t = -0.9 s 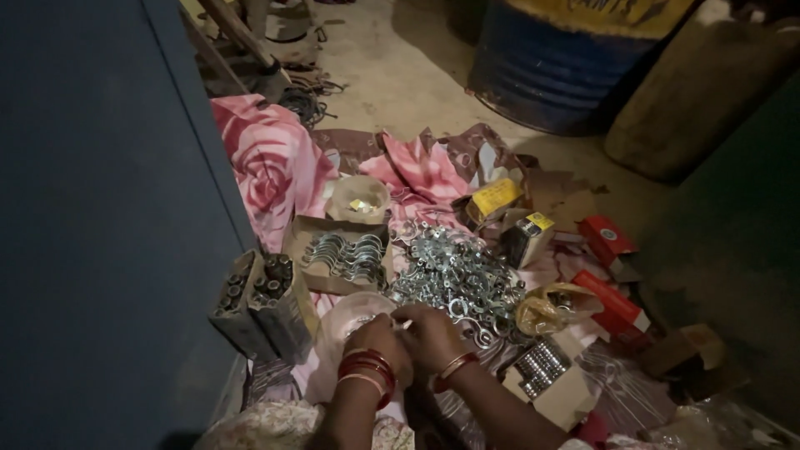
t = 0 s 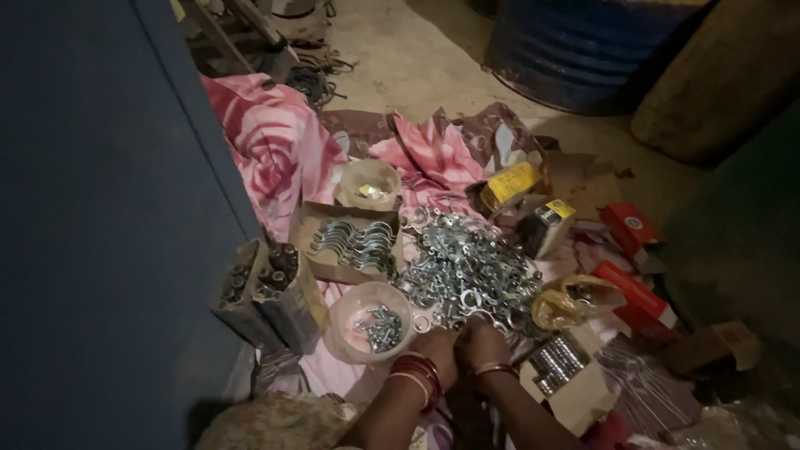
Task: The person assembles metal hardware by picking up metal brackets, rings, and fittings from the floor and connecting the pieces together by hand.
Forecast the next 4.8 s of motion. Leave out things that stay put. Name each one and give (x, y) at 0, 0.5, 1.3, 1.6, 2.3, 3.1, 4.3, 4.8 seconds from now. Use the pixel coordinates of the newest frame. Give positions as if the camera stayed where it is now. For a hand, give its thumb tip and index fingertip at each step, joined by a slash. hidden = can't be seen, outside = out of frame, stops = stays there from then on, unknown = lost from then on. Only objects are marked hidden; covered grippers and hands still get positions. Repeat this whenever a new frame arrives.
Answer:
small metal clamp: (414, 309) (416, 303) (458, 324) (461, 327) (534, 352) hidden hidden hidden
left hand: (449, 359)/(455, 344) (408, 324)/(422, 297) (441, 345)/(447, 317) (443, 354)/(447, 336) (522, 388)/(526, 369) (490, 362)/(494, 352) (364, 253)/(360, 234) (370, 259)/(370, 244)
right hand: (464, 334)/(464, 334) (411, 307)/(419, 303) (451, 326)/(454, 315) (453, 335)/(463, 323) (537, 355)/(535, 346) (503, 351)/(510, 343) (386, 256)/(374, 234) (381, 259)/(377, 247)

